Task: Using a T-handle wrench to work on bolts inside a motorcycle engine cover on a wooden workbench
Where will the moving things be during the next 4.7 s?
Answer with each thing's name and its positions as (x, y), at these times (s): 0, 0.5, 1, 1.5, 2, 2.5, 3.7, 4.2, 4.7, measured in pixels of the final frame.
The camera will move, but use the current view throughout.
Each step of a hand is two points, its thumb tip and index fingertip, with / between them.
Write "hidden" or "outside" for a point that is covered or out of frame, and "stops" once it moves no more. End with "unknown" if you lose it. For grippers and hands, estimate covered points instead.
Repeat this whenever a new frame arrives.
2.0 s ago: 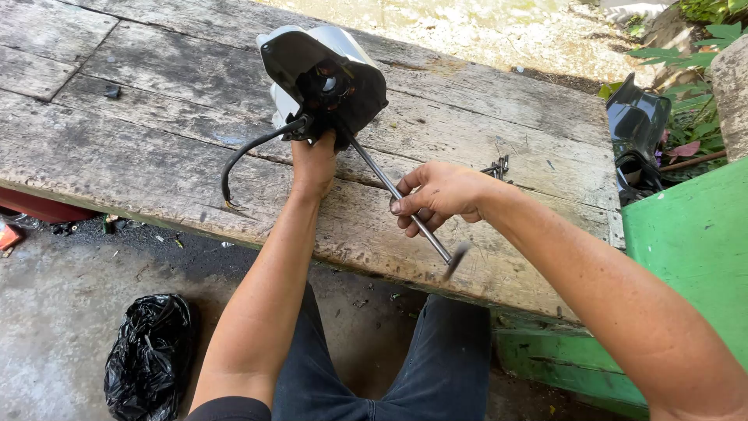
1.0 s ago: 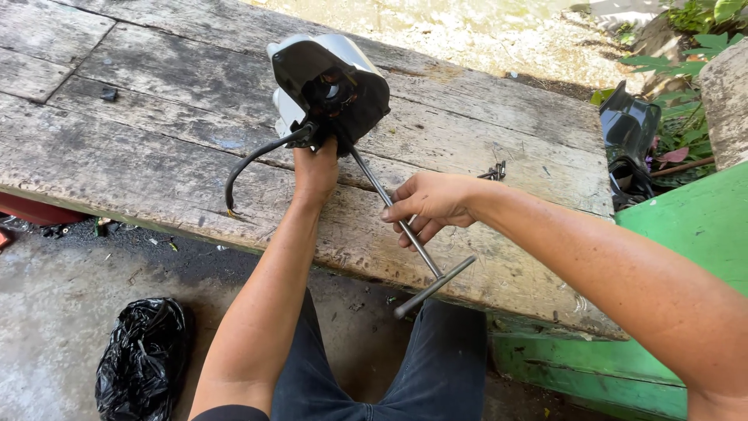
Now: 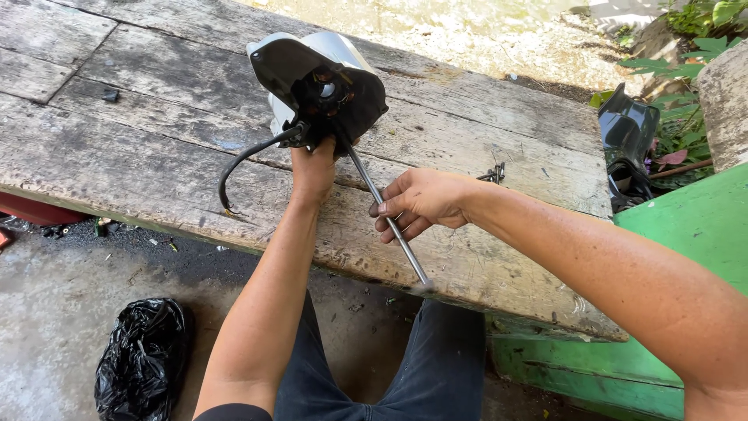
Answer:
silver engine cover with stator and cable: (320, 89) (324, 89) (316, 85) (358, 97) (408, 166) (416, 201) (428, 199) stops
metal T-handle wrench: (392, 223) (391, 228) (381, 197) (436, 136) (432, 115) (427, 98) (454, 81) (448, 79) (449, 70)
left hand: (337, 133)/(327, 107) (340, 132)/(331, 107) (336, 134)/(321, 114) (358, 146)/(347, 132) (372, 168)/(381, 153) (390, 176)/(396, 184) (399, 176)/(401, 164) (394, 174)/(404, 150) (403, 170)/(408, 145)
right hand: (377, 212)/(377, 217) (374, 210)/(364, 211) (370, 208)/(359, 180) (392, 147)/(394, 138) (393, 134)/(389, 117) (398, 128)/(400, 119) (434, 59)/(447, 22) (419, 22)/(471, 25) (432, 17)/(433, 60)

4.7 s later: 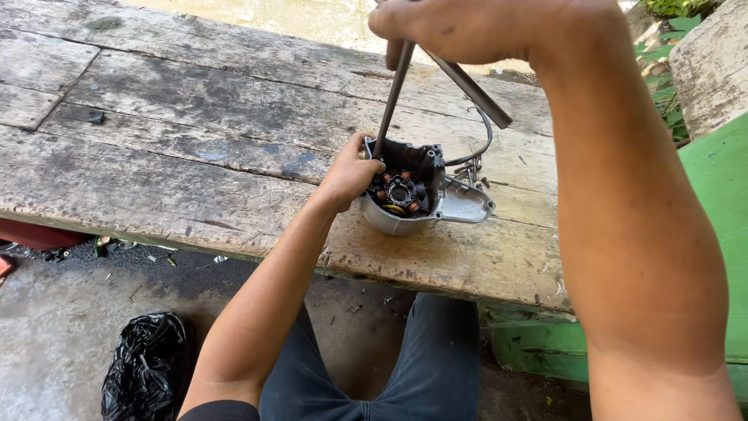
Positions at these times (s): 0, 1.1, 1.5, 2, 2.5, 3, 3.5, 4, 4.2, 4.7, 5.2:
silver engine cover with stator and cable: (404, 192) (408, 194) (406, 194) (406, 194) (389, 168) (381, 172) (368, 148) (349, 133) (349, 134) (349, 134) (352, 143)
metal T-handle wrench: (402, 68) (423, 74) (413, 67) (406, 83) (428, 91) (416, 99) (424, 128) (395, 152) (389, 164) (395, 154) (432, 142)
left hand: (380, 167)/(383, 143) (383, 180)/(390, 143) (374, 180)/(383, 151) (374, 184)/(378, 141) (358, 155)/(353, 109) (345, 158)/(353, 116) (338, 135)/(336, 94) (323, 116)/(314, 86) (326, 114)/(318, 84) (327, 115)/(320, 87) (322, 130)/(318, 93)
right hand: (377, 20)/(387, 60) (396, 19)/(443, 39) outside/(399, 25) (392, 40)/(409, 36) (418, 43)/outside (445, 108)/(407, 66) (426, 142)/(454, 116) (439, 198)/(401, 148) (403, 168)/(394, 142) (390, 158)/(409, 139) (431, 157)/(444, 148)

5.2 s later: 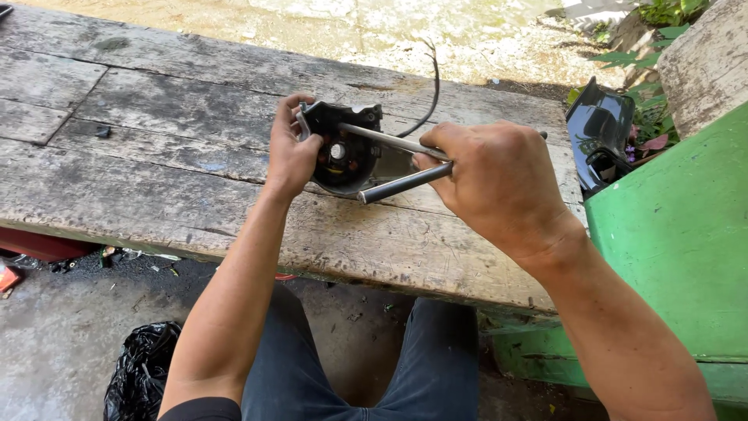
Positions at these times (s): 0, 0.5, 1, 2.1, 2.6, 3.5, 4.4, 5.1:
silver engine cover with stator and cable: (347, 151) (355, 166) (361, 172) (372, 187) (370, 186) stops
metal T-handle wrench: (418, 147) (427, 148) (427, 135) (387, 98) (381, 103) (389, 97) (401, 119) (406, 134)
left hand: (318, 139)/(314, 104) (329, 154)/(328, 118) (333, 160)/(333, 121) (342, 174)/(343, 136) (337, 175)/(338, 137) (335, 176)/(336, 139) (340, 171)/(343, 136) (337, 170)/(336, 135)
right hand: (418, 161)/(429, 152) (428, 161)/(440, 149) (425, 140)/(430, 122) (372, 83)/(381, 76) (363, 92)/(366, 74) (378, 94)/(401, 44) (443, 122)/(373, 77) (400, 127)/(421, 87)

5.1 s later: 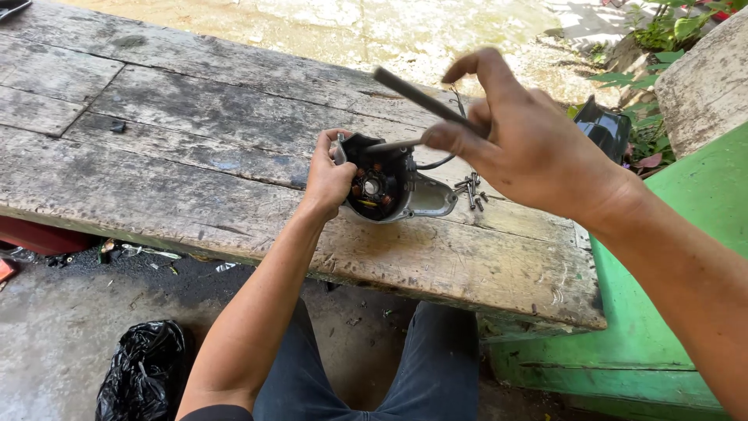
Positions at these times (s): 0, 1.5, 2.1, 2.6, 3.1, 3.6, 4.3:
metal T-handle wrench: (430, 138) (436, 110) (424, 102) (435, 120) (418, 113) (434, 113) (423, 102)
right hand: (426, 131)/(447, 94) (448, 89)/(463, 83) (463, 111)/(436, 58) (450, 84)/(452, 79) (447, 98)/(423, 63) (454, 91)/(448, 49) (422, 79)/(438, 36)

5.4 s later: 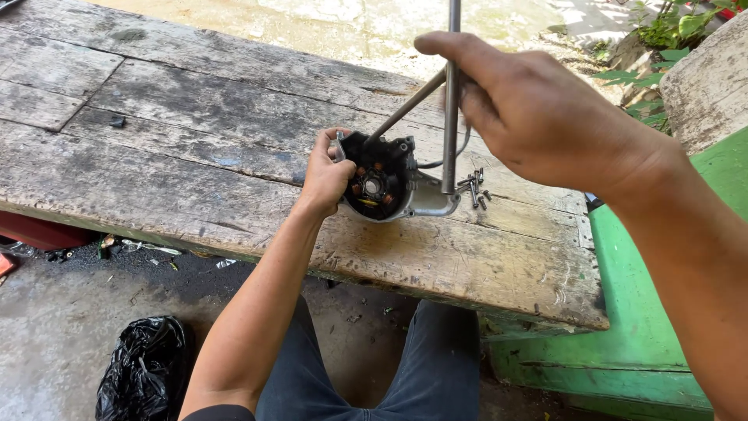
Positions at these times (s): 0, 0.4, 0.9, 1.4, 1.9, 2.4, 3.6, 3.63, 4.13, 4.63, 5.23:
silver engine cover with stator and cable: (380, 184) (385, 207) (388, 219) (389, 219) (389, 219) (390, 221) stops
metal T-handle wrench: (427, 90) (436, 91) (419, 89) (421, 87) (424, 91) (431, 84) (424, 84) (426, 83) (427, 83) (447, 103) (433, 89)
left hand: (351, 173)/(350, 135) (356, 186)/(370, 157) (367, 191)/(383, 164) (367, 191)/(384, 167) (364, 180)/(384, 164) (375, 176)/(382, 173) (379, 176)/(389, 174) (379, 175)/(390, 174) (377, 181)/(391, 177) (366, 179)/(377, 180) (367, 180)/(378, 178)
right hand: (463, 92)/(418, 43) (440, 61)/(472, 73) (430, 82)/(406, 82) (408, 84)/(412, 71) (407, 85)/(411, 76) (433, 50)/(437, 18) (433, 49)/(431, 24) (436, 50)/(434, 24) (443, 50)/(434, 51) (396, 65)/(457, 89) (467, 2)/(446, 18)

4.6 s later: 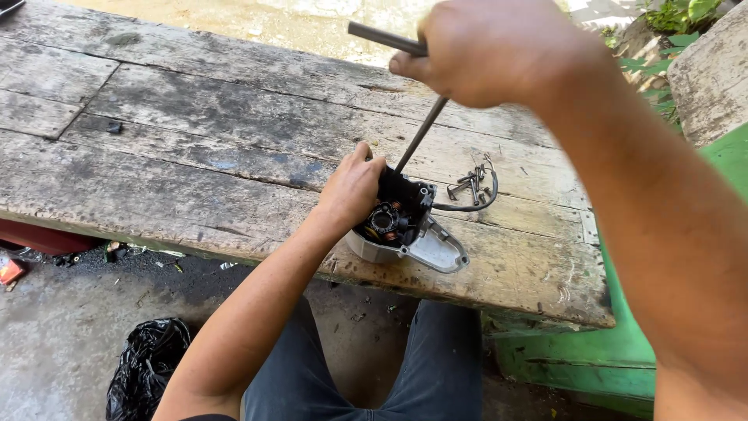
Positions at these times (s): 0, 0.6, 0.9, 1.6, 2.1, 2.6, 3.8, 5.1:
silver engine cover with stator and cable: (394, 222) (394, 221) (394, 223) (395, 223) (396, 223) (394, 221) (381, 223) (378, 215)
metal T-handle wrench: (442, 102) (427, 87) (407, 86) (409, 83) (420, 77) (483, 64) (412, 148) (456, 190)
left hand: (364, 179)/(376, 180) (365, 180)/(376, 177) (372, 185)/(378, 177) (364, 183)/(376, 176) (377, 190)/(378, 177) (381, 196)/(380, 182) (347, 211)/(355, 168) (354, 178)/(353, 165)
right hand: (388, 64)/(453, 87) outside/(439, 13) (416, 37)/(409, 21) (386, 29)/(398, 64) (452, 3)/(424, 20) outside (418, 157)/(408, 155) (371, 174)/(376, 181)

